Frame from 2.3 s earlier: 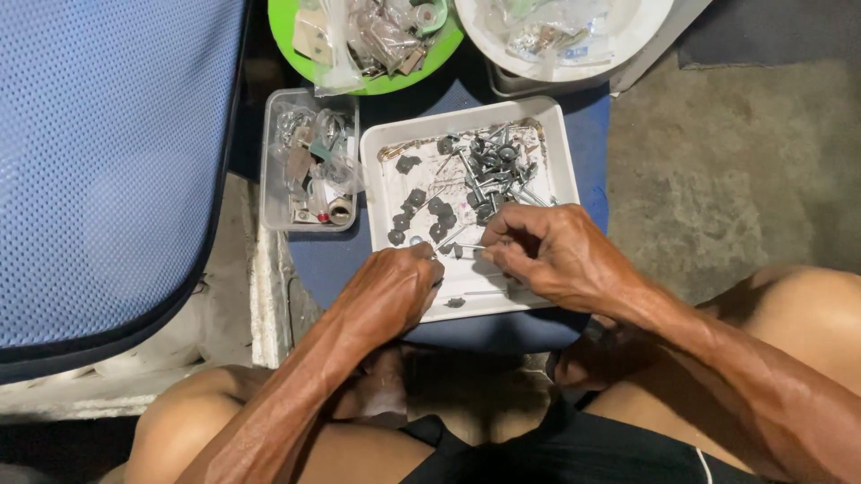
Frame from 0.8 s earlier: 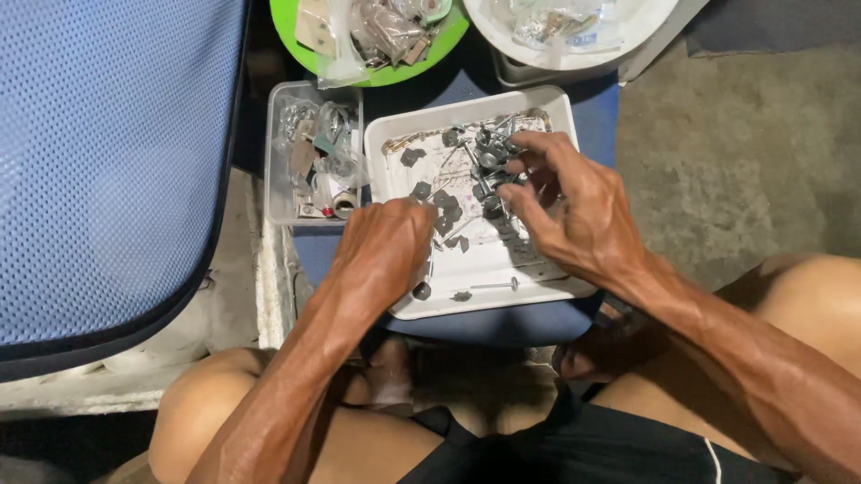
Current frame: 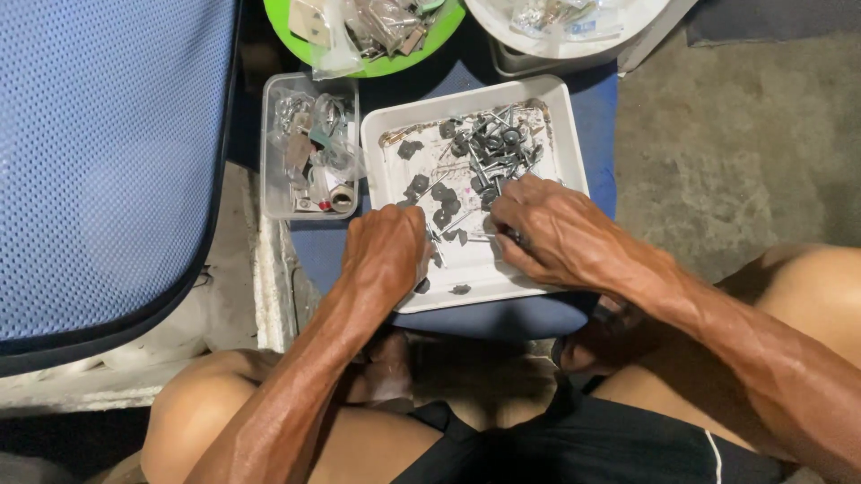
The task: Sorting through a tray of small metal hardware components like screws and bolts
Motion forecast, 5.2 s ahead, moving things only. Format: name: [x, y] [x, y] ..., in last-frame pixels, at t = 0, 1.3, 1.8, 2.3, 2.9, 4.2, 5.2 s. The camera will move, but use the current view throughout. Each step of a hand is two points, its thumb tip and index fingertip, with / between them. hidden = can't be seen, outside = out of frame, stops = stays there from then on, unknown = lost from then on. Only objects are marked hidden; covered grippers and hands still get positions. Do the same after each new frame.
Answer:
roofing nail with washer: hidden [481, 220] [480, 204] [481, 221] [466, 249] stops
black rubber washer: hidden hidden hidden hidden hidden [484, 167] [494, 184]
left hand: [424, 253]/[413, 249] [465, 220]/[471, 215] [464, 200]/[471, 191] [469, 219]/[475, 223] [406, 155]/[413, 153] [479, 171]/[481, 152] [478, 170]/[496, 155]
right hand: [501, 238]/[502, 234] [491, 234]/[504, 232] [485, 225]/[477, 175] [482, 234]/[498, 222] [525, 231]/[517, 233] [526, 201]/[531, 198] [504, 211]/[508, 161]

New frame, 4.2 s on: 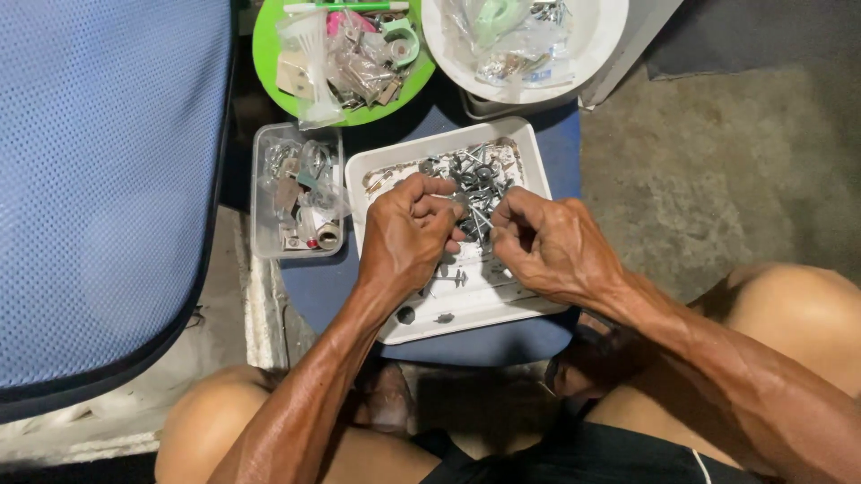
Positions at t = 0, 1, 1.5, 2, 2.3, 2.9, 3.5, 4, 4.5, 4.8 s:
roofing nail with washer: [482, 218] [478, 212] [478, 235] hidden hidden hidden hidden hidden hidden hidden
roofing nail with washer: hidden hidden hidden hidden hidden hidden [470, 244] [478, 242] [472, 223] [470, 248]
black rubber washer: [457, 204] [467, 220] [472, 237] hidden hidden hidden hidden hidden hidden hidden
black rubber washer: hidden hidden hidden hidden hidden [446, 230] [462, 233] [474, 242] [469, 225] [469, 255]
left hand: [453, 209]/[455, 191] [451, 208]/[467, 195] [457, 237]/[476, 234] [390, 245]/[394, 247] [381, 249]/[384, 250] [436, 234]/[436, 228] [452, 239]/[456, 233] [465, 245]/[477, 242] [455, 236]/[466, 224] [400, 220]/[412, 212]
right hand: [498, 234]/[502, 231] [477, 245]/[478, 199] [474, 246]/[480, 230] [512, 224]/[514, 210] [529, 272]/[529, 262] [491, 252]/[499, 250] [484, 261]/[495, 260] [489, 254]/[494, 257] [477, 228]/[473, 218] [507, 277]/[496, 263]

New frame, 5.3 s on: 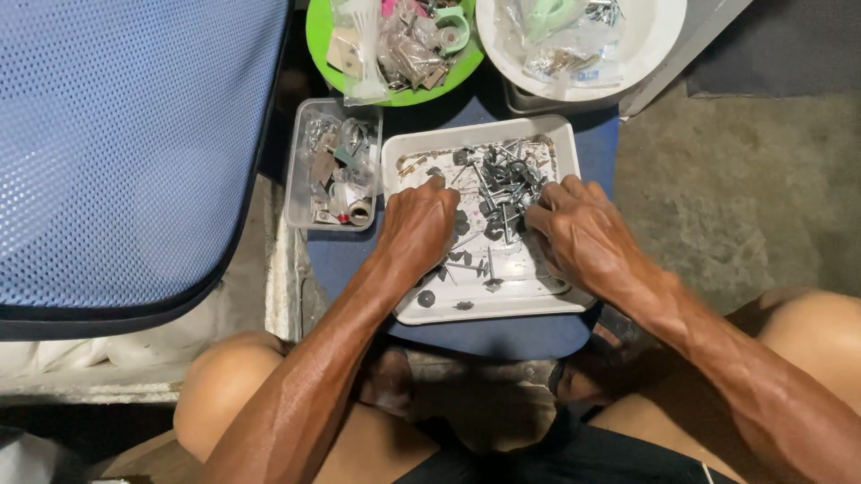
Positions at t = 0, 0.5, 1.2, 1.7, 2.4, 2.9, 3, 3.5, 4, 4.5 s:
roofing nail with washer: hidden hidden [506, 206] [514, 202] [512, 192] [498, 224] hidden hidden hidden hidden
left hand: [440, 223]/[446, 218] [450, 231]/[451, 237] [489, 214]/[481, 208] [488, 206]/[487, 211] [503, 208]/[516, 201] [476, 198]/[482, 202] [464, 186]/[470, 194] [438, 178]/[454, 172] [434, 175]/[449, 166] [443, 171]/[465, 159]
right hand: [545, 241]/[541, 232] [533, 248]/[524, 245] [519, 205]/[519, 197] [536, 204]/[526, 200] [526, 218]/[517, 201] [510, 223]/[502, 215] [519, 200]/[507, 188] [534, 199]/[514, 168] [517, 209]/[517, 200] [518, 212]/[514, 209]

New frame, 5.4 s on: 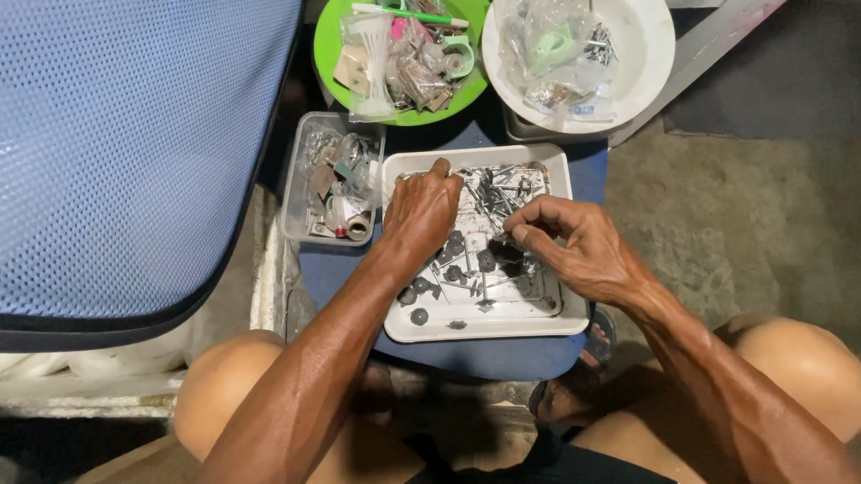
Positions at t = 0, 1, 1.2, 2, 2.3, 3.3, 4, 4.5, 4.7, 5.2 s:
left hand: [440, 195]/[451, 198] [469, 214]/[479, 205] [489, 227]/[500, 220] [467, 213]/[462, 218] [440, 185]/[448, 178] [449, 239]/[464, 230] [419, 236]/[424, 219] [427, 204]/[437, 195] [397, 263]/[405, 266] [418, 253]/[422, 269]
right hand: [520, 230]/[508, 227] [515, 244]/[500, 221] [517, 239]/[509, 213] [563, 237]/[557, 217] [549, 251]/[545, 237] [517, 267]/[514, 257] [515, 257]/[504, 247] [527, 249]/[522, 238] [528, 253]/[524, 241] [521, 259]/[511, 250]

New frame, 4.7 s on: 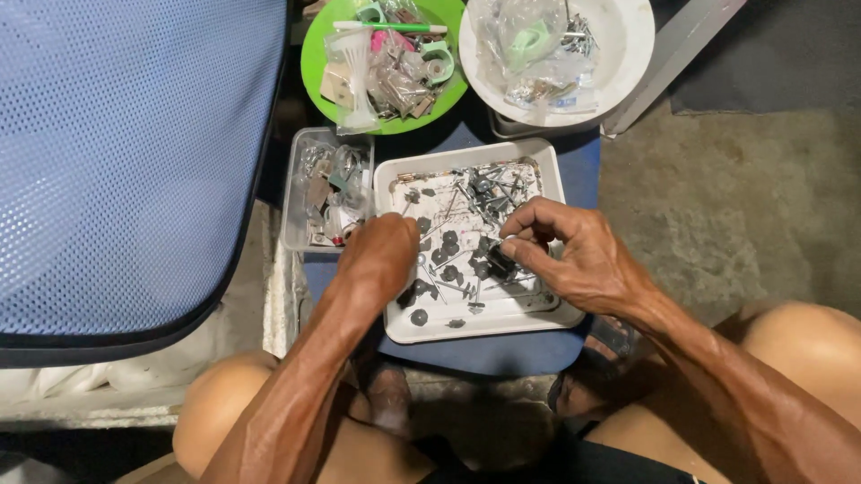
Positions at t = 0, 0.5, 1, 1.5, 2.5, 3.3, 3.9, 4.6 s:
roofing nail with washer: [500, 242] [491, 245] [477, 223] [477, 231] hidden hidden hidden hidden
left hand: [394, 264]/[403, 267] [413, 253]/[418, 268] [454, 232]/[467, 212] [454, 232]/[466, 217] [446, 216]/[442, 226] [447, 285]/[450, 287] [469, 263]/[468, 257] [477, 257]/[481, 255]
right hand: [510, 246]/[505, 234] [503, 252]/[493, 244] [499, 246]/[485, 235] [501, 243]/[486, 238] [493, 285]/[471, 277] [509, 261]/[500, 251] [493, 260]/[488, 249] [498, 258]/[493, 253]

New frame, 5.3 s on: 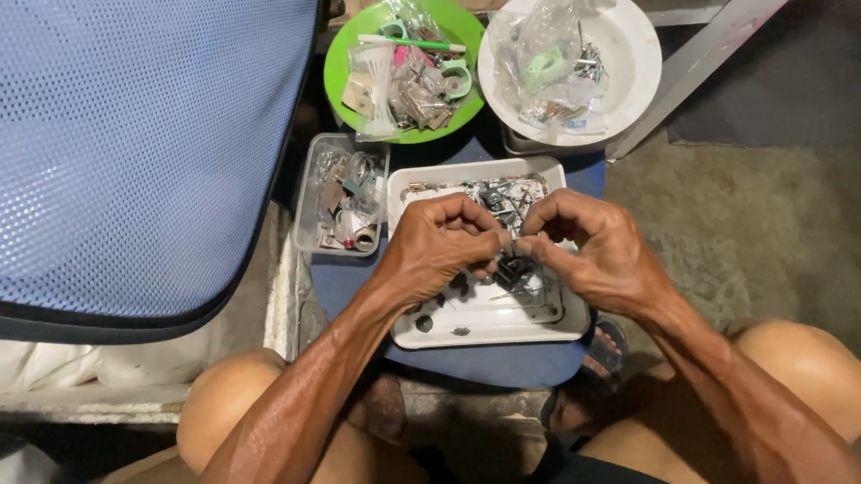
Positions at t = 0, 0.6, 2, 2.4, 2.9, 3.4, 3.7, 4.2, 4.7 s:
roofing nail with washer: hidden hidden [528, 251] [530, 257] [516, 265] [530, 252] [537, 279] hidden hidden
roofing nail with washer: hidden hidden hidden hidden hidden hidden hidden [497, 245] [515, 233]
left hand: [505, 245]/[499, 239] [466, 244]/[468, 236] [500, 238]/[484, 236] [511, 262]/[515, 263] [504, 268]/[501, 268] [521, 256]/[522, 243] [479, 245]/[480, 239] [484, 237]/[481, 248] [509, 258]/[512, 254]
right hand: [528, 243]/[526, 232] [500, 314]/[495, 312] [542, 258]/[538, 251] [543, 258]/[534, 254] [524, 275]/[518, 261] [520, 258]/[524, 243] [558, 286]/[554, 270] [507, 272]/[507, 260] [520, 241]/[530, 224]

